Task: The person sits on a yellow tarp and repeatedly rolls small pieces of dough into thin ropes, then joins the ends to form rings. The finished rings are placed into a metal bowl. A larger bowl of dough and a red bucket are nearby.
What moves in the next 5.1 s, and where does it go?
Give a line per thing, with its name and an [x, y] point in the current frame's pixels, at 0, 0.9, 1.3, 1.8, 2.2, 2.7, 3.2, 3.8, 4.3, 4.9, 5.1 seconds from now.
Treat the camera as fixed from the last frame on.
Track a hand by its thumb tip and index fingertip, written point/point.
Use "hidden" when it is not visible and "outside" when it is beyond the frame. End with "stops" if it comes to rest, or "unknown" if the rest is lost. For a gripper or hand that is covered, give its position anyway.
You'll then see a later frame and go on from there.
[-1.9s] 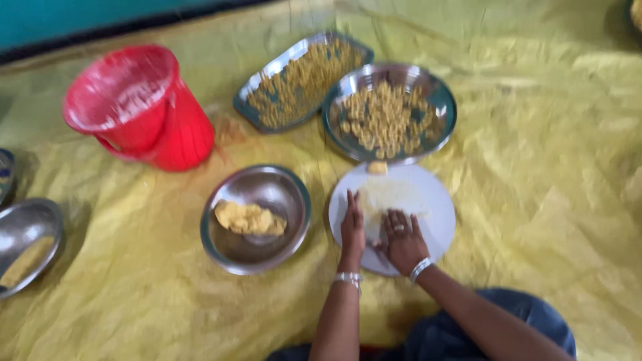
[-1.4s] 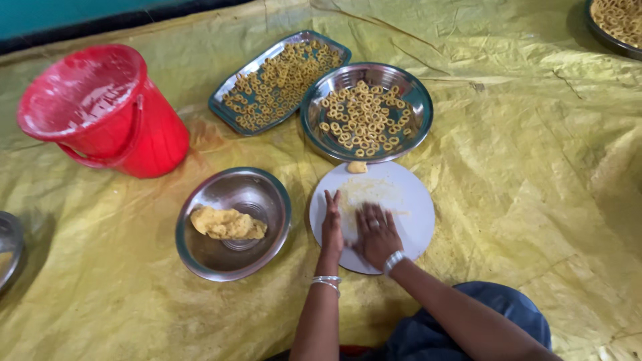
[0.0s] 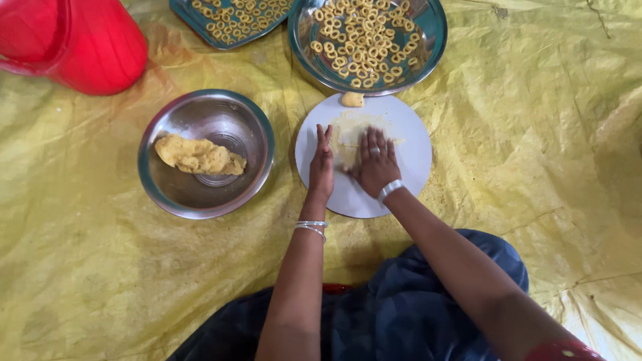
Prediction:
thin dough rope: [373, 144] [386, 153] [385, 152] [383, 151] [396, 143] [386, 141] [384, 144] [384, 158] [383, 157] [380, 142] [375, 156]
right hand: [344, 167]/[365, 131] [364, 184]/[390, 148] [360, 183]/[388, 147] [358, 180]/[387, 145] [368, 162]/[392, 129] [373, 154]/[399, 122] [365, 163]/[398, 128] [357, 190]/[385, 152] [358, 184]/[384, 148] [353, 165]/[381, 130] [349, 187]/[373, 150]

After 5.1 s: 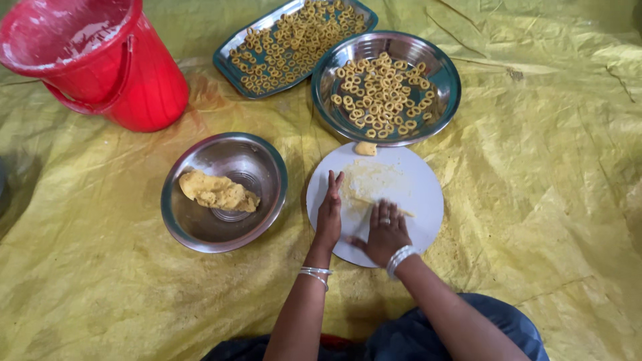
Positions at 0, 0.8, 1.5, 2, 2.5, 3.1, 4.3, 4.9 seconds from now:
thin dough rope: [381, 206] [377, 207] [377, 206] [378, 204] [383, 195] [364, 197] [380, 194] [390, 192]
right hand: [353, 234]/[379, 200] [349, 242]/[378, 207] [347, 231]/[375, 194] [348, 222]/[367, 186] [356, 213]/[379, 177] [349, 229]/[362, 191] [352, 222]/[376, 184] [364, 211]/[390, 179]

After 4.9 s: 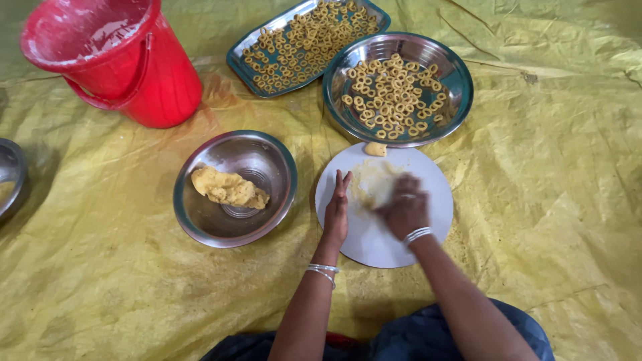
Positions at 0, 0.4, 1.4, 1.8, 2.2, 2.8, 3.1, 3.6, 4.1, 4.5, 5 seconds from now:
thin dough rope: [398, 191] [381, 183] [377, 195] [377, 195] [376, 191] [396, 189] [378, 189] [407, 181] [387, 194] [370, 187] [359, 179]
left hand: [341, 194]/[339, 169] [341, 191]/[340, 169] [337, 193]/[333, 170] [336, 195]/[333, 171] [337, 194]/[333, 170] [337, 194]/[334, 171] [335, 192]/[333, 170] [336, 194]/[335, 172] [366, 201]/[380, 203] [367, 184]/[368, 180] [359, 180]/[355, 171]
right hand: [371, 209]/[399, 178] [351, 219]/[372, 184] [369, 213]/[389, 181] [364, 216]/[384, 183] [359, 221]/[378, 187] [376, 208]/[405, 180] [355, 227]/[375, 190] [405, 197]/[412, 185] [396, 196]/[396, 193] [402, 194]/[399, 193] [387, 184]/[382, 182]

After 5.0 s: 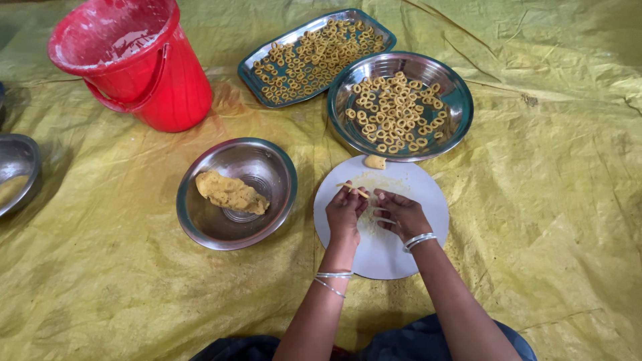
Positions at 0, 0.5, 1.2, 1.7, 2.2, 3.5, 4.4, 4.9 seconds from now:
thin dough rope: [356, 191] [360, 195] [365, 198] [367, 202] [367, 205] [379, 221] [370, 212] [370, 212]
left hand: [356, 191]/[353, 183] [358, 195]/[358, 188] [362, 194]/[366, 196] [364, 199]/[366, 194] [365, 204]/[355, 189] [364, 221]/[360, 209] [361, 219]/[361, 210] [359, 218]/[364, 222]
right hand: [383, 197]/[378, 195] [381, 200]/[382, 191] [376, 204]/[375, 198] [373, 204]/[374, 198] [372, 205]/[371, 197] [377, 207]/[373, 210] [390, 213]/[383, 210] [413, 189]/[410, 183]

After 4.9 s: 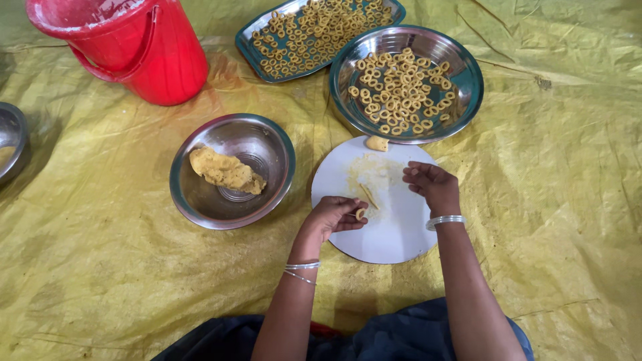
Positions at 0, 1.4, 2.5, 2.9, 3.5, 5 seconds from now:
left hand: [358, 202]/[363, 207] [356, 195]/[359, 191] [361, 186]/[362, 178] [360, 191]/[359, 178] [359, 196]/[360, 179] [386, 147]/[389, 137]
right hand: [416, 174]/[413, 167] [368, 188]/[370, 180] [370, 192]/[372, 184] [371, 195]/[369, 189] [374, 192]/[377, 161] [425, 168]/[423, 156]

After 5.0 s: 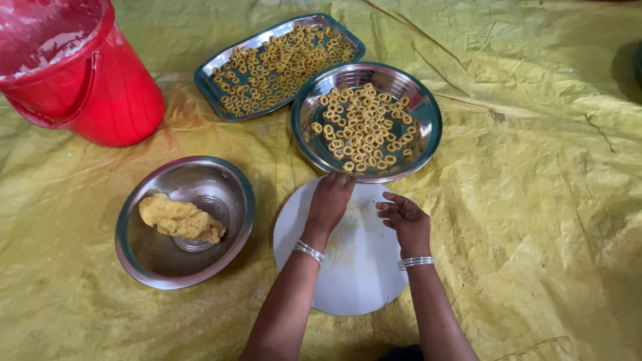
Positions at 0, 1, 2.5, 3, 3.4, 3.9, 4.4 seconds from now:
small dough lump: hidden hidden [331, 270] [329, 258] [328, 249] [319, 216] [325, 221]
left hand: [348, 190]/[351, 179] [356, 253]/[340, 219] [361, 306]/[342, 260] [356, 207]/[330, 173] [368, 256]/[340, 221] [361, 198]/[335, 167] [364, 219]/[338, 189]
right hand: [388, 209]/[386, 197] [391, 203]/[390, 194] [382, 220]/[377, 211] [427, 204]/[440, 191] [411, 206]/[423, 194] [392, 208]/[401, 192] [422, 210]/[438, 205]

